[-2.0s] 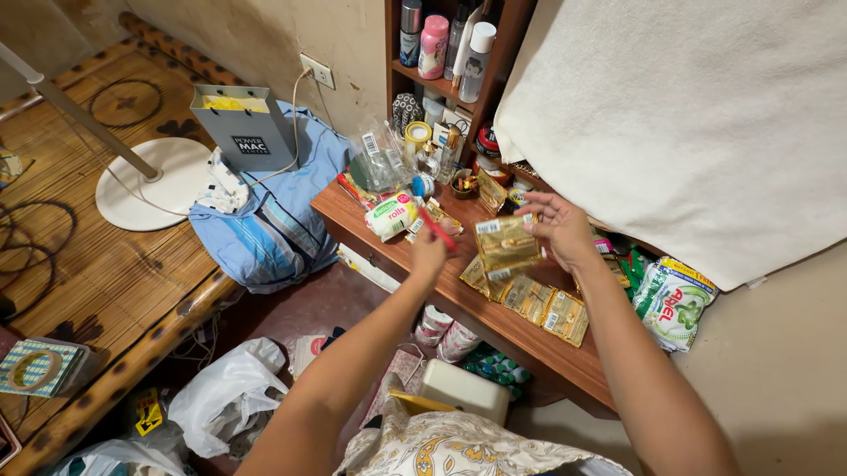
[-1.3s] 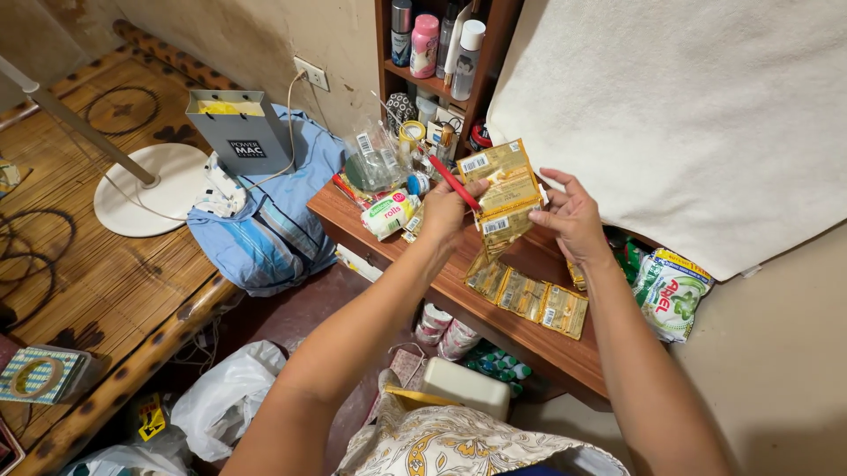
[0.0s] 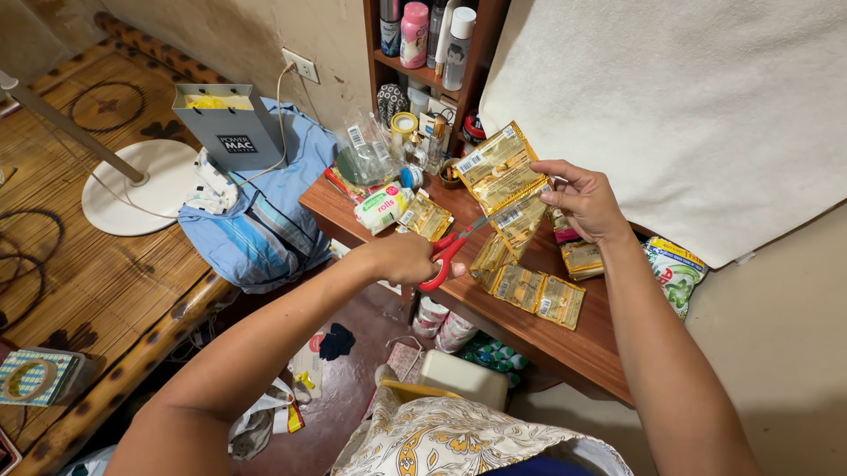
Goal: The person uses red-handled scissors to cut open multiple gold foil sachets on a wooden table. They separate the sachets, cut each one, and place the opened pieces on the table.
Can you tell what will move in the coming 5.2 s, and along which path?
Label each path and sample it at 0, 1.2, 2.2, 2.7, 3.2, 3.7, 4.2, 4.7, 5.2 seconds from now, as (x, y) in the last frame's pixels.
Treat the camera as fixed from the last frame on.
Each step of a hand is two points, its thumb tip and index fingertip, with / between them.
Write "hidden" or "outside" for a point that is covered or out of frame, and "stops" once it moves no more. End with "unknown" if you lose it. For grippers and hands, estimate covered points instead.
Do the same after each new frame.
red-handled scissors: (451, 247) (454, 244) (467, 237) (474, 234) (481, 230) (465, 234) (431, 214) (403, 213) (442, 224)
strip of gold foil sachets: (513, 225) (507, 227) (503, 234) (505, 236) (506, 240) (499, 256) (505, 264) (512, 270) (508, 264)
gold foil sachet: hidden hidden hidden hidden hidden (481, 183) (468, 215) (434, 205) (422, 214)
left hand: (466, 271)/(412, 284) (466, 267)/(424, 281) (478, 259)/(431, 277) (487, 254)/(448, 265) (482, 253)/(450, 259) (458, 258)/(433, 267) (446, 213)/(456, 222) (424, 218)/(421, 214) (463, 239)/(457, 234)
right hand: (541, 197)/(533, 167) (529, 205)/(518, 173) (522, 211)/(510, 179) (523, 212)/(510, 179) (518, 219)/(506, 186) (510, 226)/(502, 190) (508, 231)/(502, 194) (520, 240)/(523, 198) (521, 226)/(525, 191)

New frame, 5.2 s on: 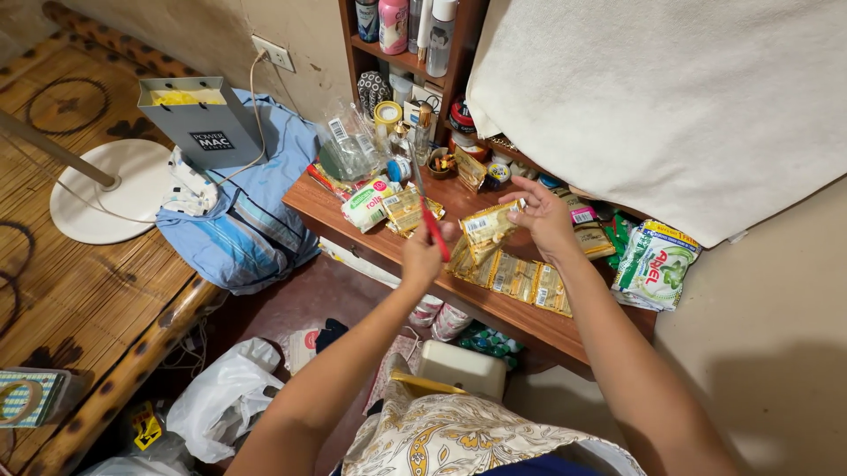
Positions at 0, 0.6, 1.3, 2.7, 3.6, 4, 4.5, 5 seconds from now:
red-handled scissors: (427, 216) (433, 179) (430, 266) (452, 249) (466, 240) (470, 237) (435, 250) (408, 208)
strip of gold foil sachets: (498, 254) (493, 229) (527, 221) (508, 238) (507, 240) (507, 245) (512, 262) (495, 268)
gold foil sachet: hidden hidden hidden hidden hidden hidden (489, 179) (457, 199)
left hand: (450, 230)/(444, 225) (469, 184)/(465, 178) (437, 296)/(392, 312) (463, 275)/(413, 294) (480, 267)/(429, 287) (480, 264)/(439, 275) (444, 269)/(415, 275) (434, 206)/(436, 213)
right hand: (509, 215)/(512, 178) (513, 212)/(517, 163) (544, 198)/(536, 165) (514, 217)/(501, 179) (509, 221)/(497, 181) (505, 223)/(488, 182) (508, 222)/(503, 174) (478, 239)/(464, 197)

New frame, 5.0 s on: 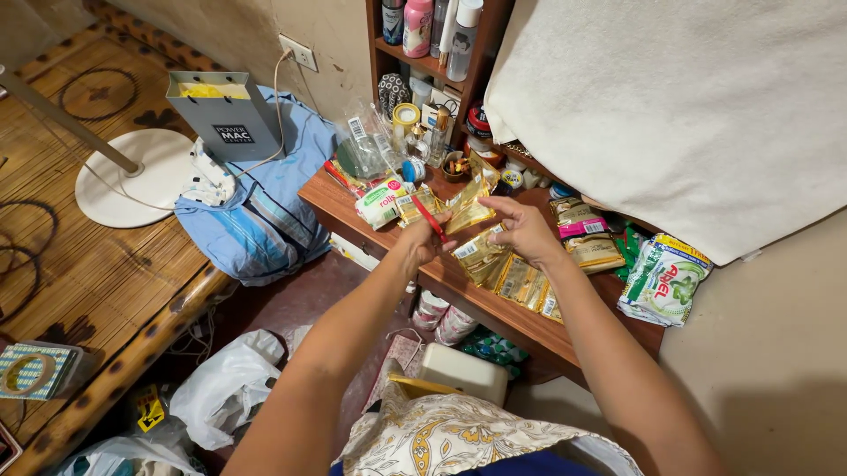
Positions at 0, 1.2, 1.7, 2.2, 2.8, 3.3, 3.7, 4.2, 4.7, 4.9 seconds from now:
red-handled scissors: (421, 209) (465, 180) (448, 225) (465, 249) (466, 251) (474, 249) (475, 247) (482, 244) (489, 240) (488, 233)
strip of gold foil sachets: (504, 271) (527, 229) (542, 227) (537, 229) (535, 231) (530, 231) (530, 233) (525, 238) (523, 246) (517, 253)
left hand: (447, 208)/(448, 216) (502, 188)/(497, 182) (455, 235)/(443, 258) (475, 275)/(417, 284) (475, 274)/(444, 280) (487, 272)/(433, 286) (488, 273)/(449, 280) (493, 265)/(444, 278) (499, 255)/(450, 266) (501, 254)/(463, 260)
right hand: (490, 241)/(478, 199) (550, 220)/(551, 172) (562, 213)/(557, 175) (556, 214)/(547, 173) (553, 218)/(543, 178) (546, 221)/(535, 180) (544, 220)/(533, 179) (536, 225)/(525, 182) (528, 229)/(516, 186) (520, 234)/(511, 187)

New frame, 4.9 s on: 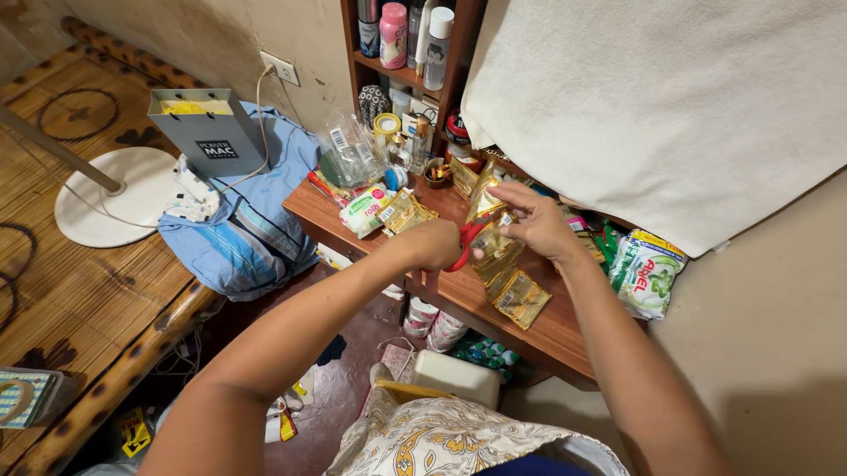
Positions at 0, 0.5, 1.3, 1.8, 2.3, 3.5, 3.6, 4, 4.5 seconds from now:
red-handled scissors: (472, 234) (420, 231) (372, 207) (457, 206) (442, 184) (457, 246) (457, 246) (462, 245) (471, 241)
strip of gold foil sachets: (502, 254) (503, 267) (495, 264) (506, 247) (508, 212) (518, 212) (517, 212) (514, 215) (507, 217)
gold foil sachet: (487, 194) (488, 201) (394, 200) stops
left hand: (485, 254)/(449, 262) (434, 233)/(436, 253) (388, 212)/(391, 217) (488, 216)/(485, 210) (463, 185)/(467, 197) (463, 276)/(427, 278) (465, 273)/(429, 279) (469, 271)/(426, 283) (460, 273)/(426, 280)
right hand: (504, 235)/(493, 190) (502, 237)/(495, 194) (496, 234)/(491, 202) (521, 200)/(523, 172) (531, 217)/(526, 181) (540, 215)/(532, 176) (539, 214)/(532, 175) (536, 217)/(527, 178) (528, 221)/(517, 181)

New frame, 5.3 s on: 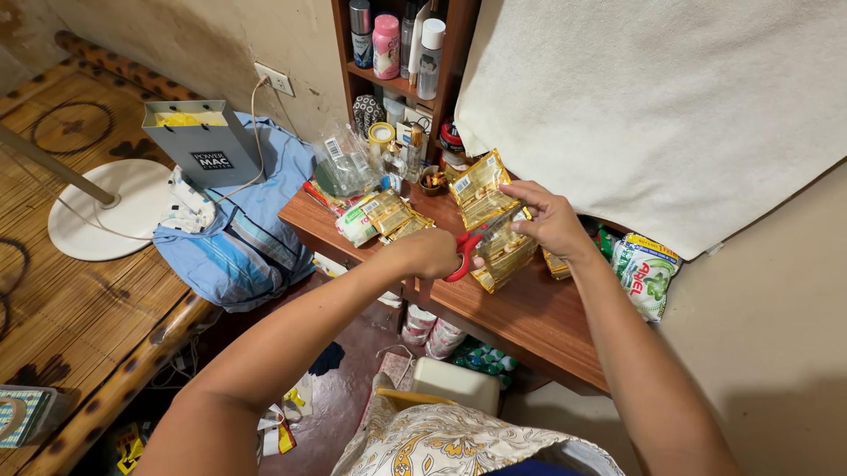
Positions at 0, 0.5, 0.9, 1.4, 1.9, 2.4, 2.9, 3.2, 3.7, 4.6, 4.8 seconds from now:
red-handled scissors: (470, 243) (468, 241) (410, 233) (398, 219) (372, 214) (445, 175) (431, 208) (438, 268) (456, 251) (460, 246) (463, 243)
strip of gold foil sachets: (496, 223) (493, 232) (493, 257) (480, 269) (486, 250) (487, 198) (531, 214) (531, 205) (528, 214) (524, 219) (517, 221)
gold foil sachet: hidden (480, 191) (496, 193) (440, 206) (392, 210) stops
left hand: (479, 262)/(434, 277) (476, 263)/(445, 271) (427, 238)/(412, 264) (425, 219)/(420, 217) (387, 215)/(382, 222) (479, 182)/(476, 173) (453, 218)/(436, 244) (449, 293)/(411, 304) (471, 273)/(413, 291) (462, 274)/(419, 287) (440, 287)/(430, 284)
right hand: (514, 229)/(500, 189) (506, 236)/(493, 192) (508, 233)/(502, 190) (478, 247)/(468, 209) (497, 224)/(494, 194) (521, 196)/(522, 158) (546, 206)/(542, 173) (557, 203)/(552, 169) (548, 207)/(541, 173) (537, 211)/(529, 176) (531, 213)/(522, 177)

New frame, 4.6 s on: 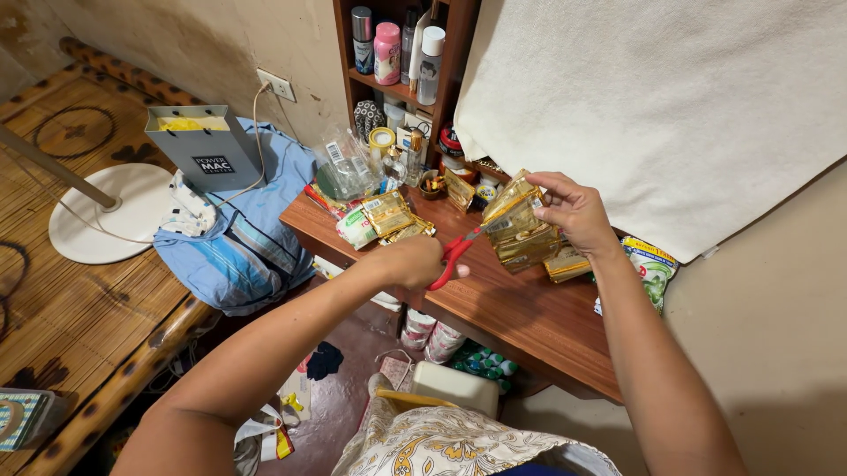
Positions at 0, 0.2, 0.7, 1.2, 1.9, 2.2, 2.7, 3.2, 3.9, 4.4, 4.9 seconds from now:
red-handled scissors: (458, 249) (460, 246) (466, 244) (468, 241) (420, 242) (421, 225) (363, 205) (453, 199) (439, 190) (450, 261) (458, 249)
strip of gold foil sachets: (520, 222) (513, 224) (514, 233) (508, 238) (506, 257) (474, 268) (481, 260) (494, 224) (517, 201) (530, 201) (526, 206)
gold foil sachet: hidden hidden hidden (488, 205) (494, 199) (454, 210) (390, 210) stops
left hand: (460, 275)/(417, 288) (438, 289)/(428, 285) (475, 269)/(428, 282) (476, 264)/(436, 274) (435, 240)/(424, 274) (442, 223)/(453, 232) (377, 204)/(374, 211) (477, 208)/(475, 205) (457, 197)/(460, 212) (461, 280)/(410, 292) (463, 273)/(414, 280)
right hand: (533, 215)/(525, 181) (527, 217)/(518, 182) (526, 222)/(514, 186) (516, 227)/(502, 194) (509, 240)/(502, 197) (480, 254)/(465, 215) (491, 246)/(482, 207) (523, 193)/(529, 158) (538, 211)/(533, 179) (555, 210)/(549, 174) (547, 215)/(539, 178)

